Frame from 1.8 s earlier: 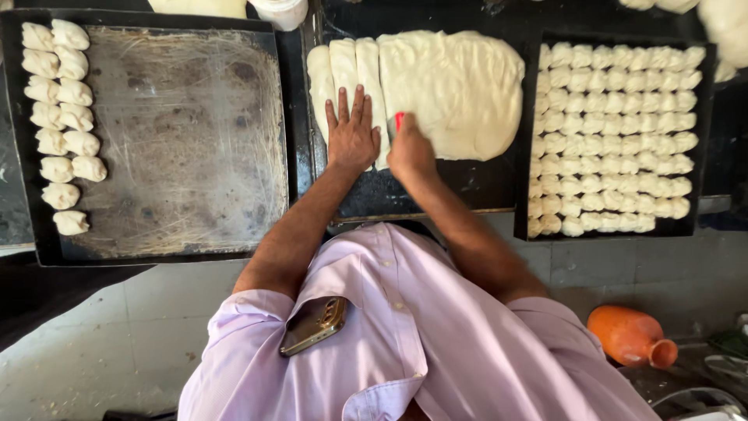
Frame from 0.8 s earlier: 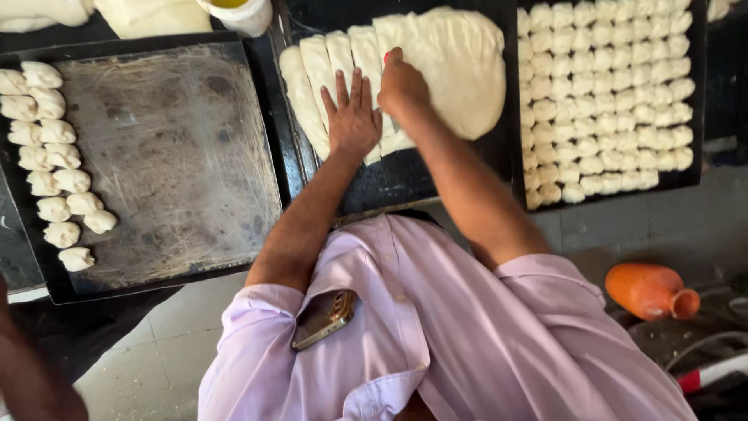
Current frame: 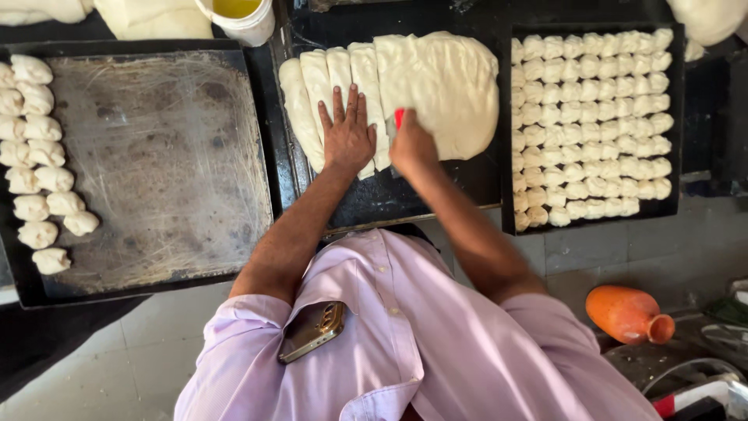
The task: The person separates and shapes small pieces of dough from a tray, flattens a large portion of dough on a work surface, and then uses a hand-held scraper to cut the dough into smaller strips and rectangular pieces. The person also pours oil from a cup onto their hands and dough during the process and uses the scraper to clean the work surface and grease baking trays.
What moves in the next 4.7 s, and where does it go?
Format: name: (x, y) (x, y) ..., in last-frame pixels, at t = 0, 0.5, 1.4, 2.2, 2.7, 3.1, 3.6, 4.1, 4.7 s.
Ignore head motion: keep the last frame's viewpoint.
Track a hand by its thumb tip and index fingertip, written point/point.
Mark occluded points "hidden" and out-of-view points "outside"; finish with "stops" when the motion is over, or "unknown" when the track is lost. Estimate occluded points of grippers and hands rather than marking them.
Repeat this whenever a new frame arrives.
metal dough scraper with red handle: (395, 125) (397, 7) (405, 107) (412, 29) (414, 95) (416, 119) (424, 128) (433, 76) (443, 99)
left hand: (374, 124)/(359, 93) (374, 122)/(364, 90) (385, 131)/(378, 98) (390, 130)/(383, 96) (393, 127)/(386, 93) (391, 128)/(385, 95) (391, 128)/(385, 95) (390, 129)/(386, 95) (395, 132)/(388, 99)
right hand: (399, 134)/(409, 108) (400, 21)/outside (402, 127)/(417, 101) (415, 33)/(427, 12) (413, 109)/(428, 76) (415, 133)/(429, 108) (428, 125)/(443, 102) (438, 66)/(450, 40) (446, 116)/(457, 88)

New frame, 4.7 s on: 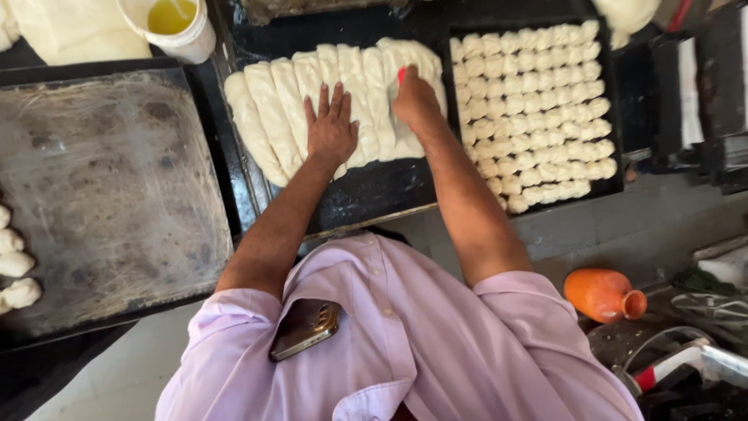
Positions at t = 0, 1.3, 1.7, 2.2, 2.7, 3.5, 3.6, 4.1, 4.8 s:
metal dough scraper with red handle: (399, 89) (404, 65) (412, 84) (436, 74) (420, 77) (441, 124) (442, 121) (377, 103) (377, 103)
long dough strip: (272, 119) (272, 119) (272, 119) (272, 119) (272, 119) (272, 119) (272, 119) (213, 132) (312, 154)
left hand: (358, 123)/(347, 93) (379, 128)/(375, 99) (389, 137)/(384, 107) (388, 138)/(384, 109) (387, 139)/(382, 110) (370, 160)/(367, 124) (350, 162)/(344, 127) (221, 172)/(200, 152) (295, 188)/(286, 173)
right hand: (403, 104)/(410, 78) (407, 75)/(418, 48) (413, 105)/(422, 84) (439, 75)/(457, 52) (426, 83)/(438, 59) (437, 139)/(450, 120) (430, 121)/(448, 99) (217, 88)/(215, 64) (331, 145)/(323, 122)

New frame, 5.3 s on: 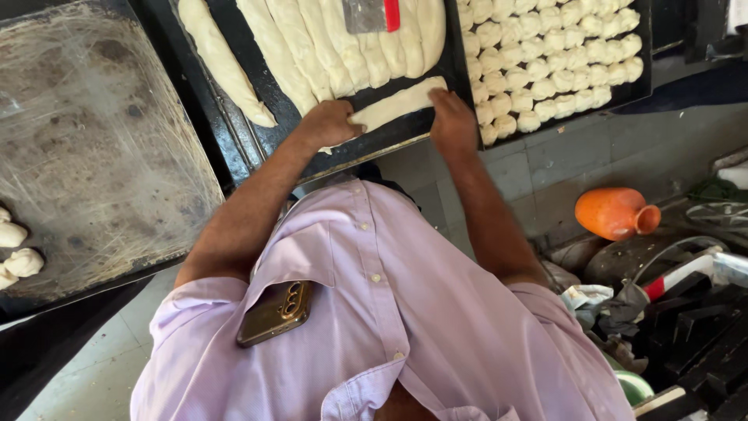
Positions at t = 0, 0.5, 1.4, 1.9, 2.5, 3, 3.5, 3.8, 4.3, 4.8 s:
metal dough scraper with red handle: (372, 14) (372, 14) (372, 14) (372, 14) (380, 23) (356, 98) (397, 89) (419, 77) (437, 80) outside
long dough strip: (395, 105) (389, 101) (405, 100) (379, 99) (379, 99) (379, 99) hidden hidden hidden hidden
small dough piece: hidden hidden hidden hidden hidden (292, 129) (292, 129) (292, 129) (266, 119) (238, 109)
left hand: (362, 129)/(347, 118) (346, 133)/(330, 116) (299, 112)/(300, 105) (297, 115)/(288, 108) (269, 110)/(268, 101) (283, 116)/(277, 109) (291, 105)/(281, 99) (281, 105)/(272, 98) (268, 130)/(256, 126) (247, 117)/(233, 99)
right hand: (448, 108)/(435, 88) (407, 121)/(388, 102) (350, 152)/(321, 138) (360, 78)/(354, 54) (372, 19)/outside (352, 102)/(350, 77) (402, 85)/(408, 59) (422, 82)/(427, 54) (436, 69)/(444, 43) (290, 89)/(288, 88)

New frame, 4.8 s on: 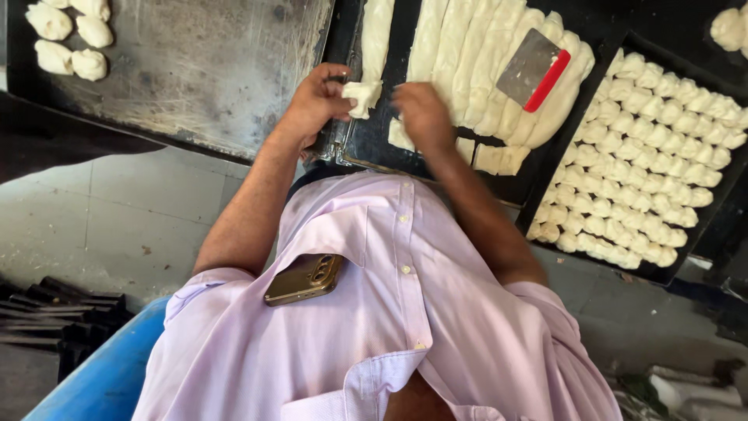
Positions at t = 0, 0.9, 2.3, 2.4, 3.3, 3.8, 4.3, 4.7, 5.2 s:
small dough piece: (362, 97) (342, 78) (452, 105) (461, 114) (455, 109) (466, 109) (586, 170) (656, 266) (627, 266)
small dough piece: (401, 134) (401, 134) (401, 134) (401, 134) (401, 134) (401, 134) (401, 134) (415, 154) (407, 162)
left hand: (352, 103)/(350, 81) (342, 82)/(337, 66) (446, 114)/(455, 81) (449, 123)/(461, 86) (443, 122)/(453, 86) (448, 106)/(455, 92) (408, 117)/(402, 109) (400, 154)/(387, 135) (391, 158)/(388, 146)
right hand: (401, 103)/(400, 101) (340, 95)/(332, 83) (445, 108)/(450, 96) (445, 110)/(453, 101) (461, 99)/(468, 96) (460, 123)/(466, 116) (570, 172)/(591, 162) (647, 263)/(658, 268) (693, 276)/(693, 275)

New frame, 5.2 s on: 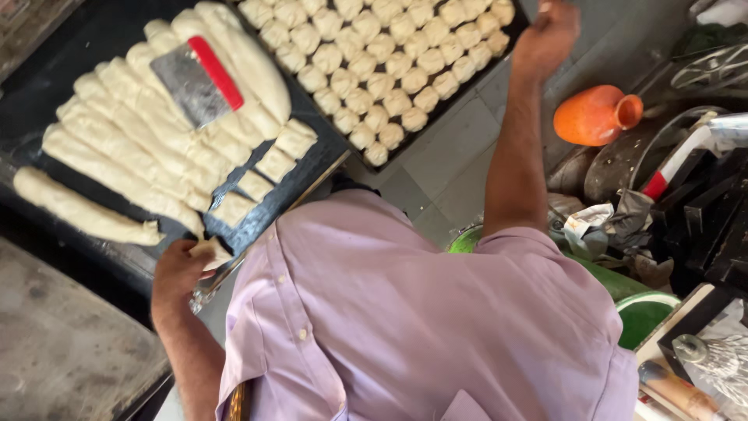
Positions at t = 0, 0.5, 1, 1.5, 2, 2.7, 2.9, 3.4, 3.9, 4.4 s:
small dough piece: (212, 253) (154, 230) (89, 281) (98, 256) (73, 282) (63, 293) (62, 283) (98, 248) (78, 275) (103, 256)
left hand: (211, 255)/(203, 245) (156, 238)/(139, 220) (94, 285)/(82, 274) (87, 269)/(76, 256) (103, 260)/(90, 248) (113, 260)/(107, 237) (100, 257)/(88, 243) (124, 228)/(126, 235) (137, 250)/(90, 231) (141, 230)/(139, 208)
right hand: (541, 7)/(541, 6) (207, 183)/(201, 178) (125, 249)/(119, 245) (145, 229)/(125, 230) (109, 269)/(95, 262) (97, 268)/(84, 262) (115, 241)/(104, 231) (134, 272)/(133, 267) (110, 232)/(119, 223) (151, 246)/(135, 239)

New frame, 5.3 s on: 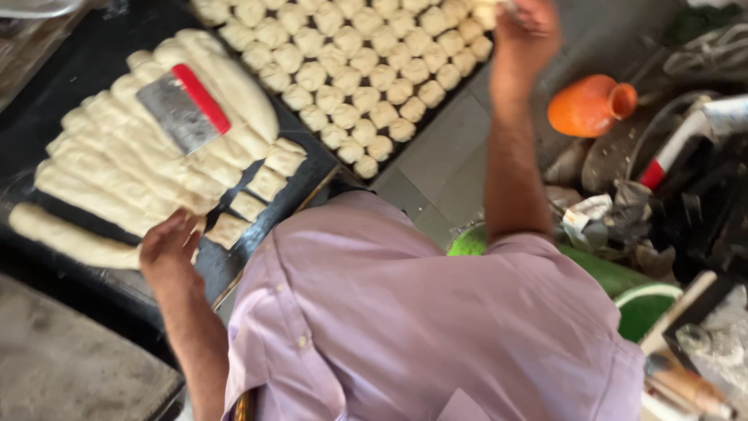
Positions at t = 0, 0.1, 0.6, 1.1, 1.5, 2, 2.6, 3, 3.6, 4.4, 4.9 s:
white plastic cup of oil: hidden hidden hidden hidden outside outside (158, 120) (142, 87) (101, 59) (128, 68) (190, 87)
small dough piece: (491, 9) (470, 19) (239, 144) (182, 182) (92, 129) stops
left hand: (188, 223)/(180, 217) (192, 222)/(183, 216) (179, 226)/(176, 219) (104, 253)/(100, 247) outside outside (172, 128)/(157, 127) (166, 106)/(152, 111) (125, 110)/(113, 114) (142, 114)/(129, 116) (199, 120)/(185, 121)
right hand: (498, 9)/(513, 4) (479, 26)/(492, 19) (259, 116)/(254, 111) (222, 163)/(206, 151) (170, 116)/(153, 95) (214, 124)/(201, 108) (181, 132)/(183, 125) (222, 19)/(216, 4) (192, 31)/outside outside (303, 64)/(292, 25)

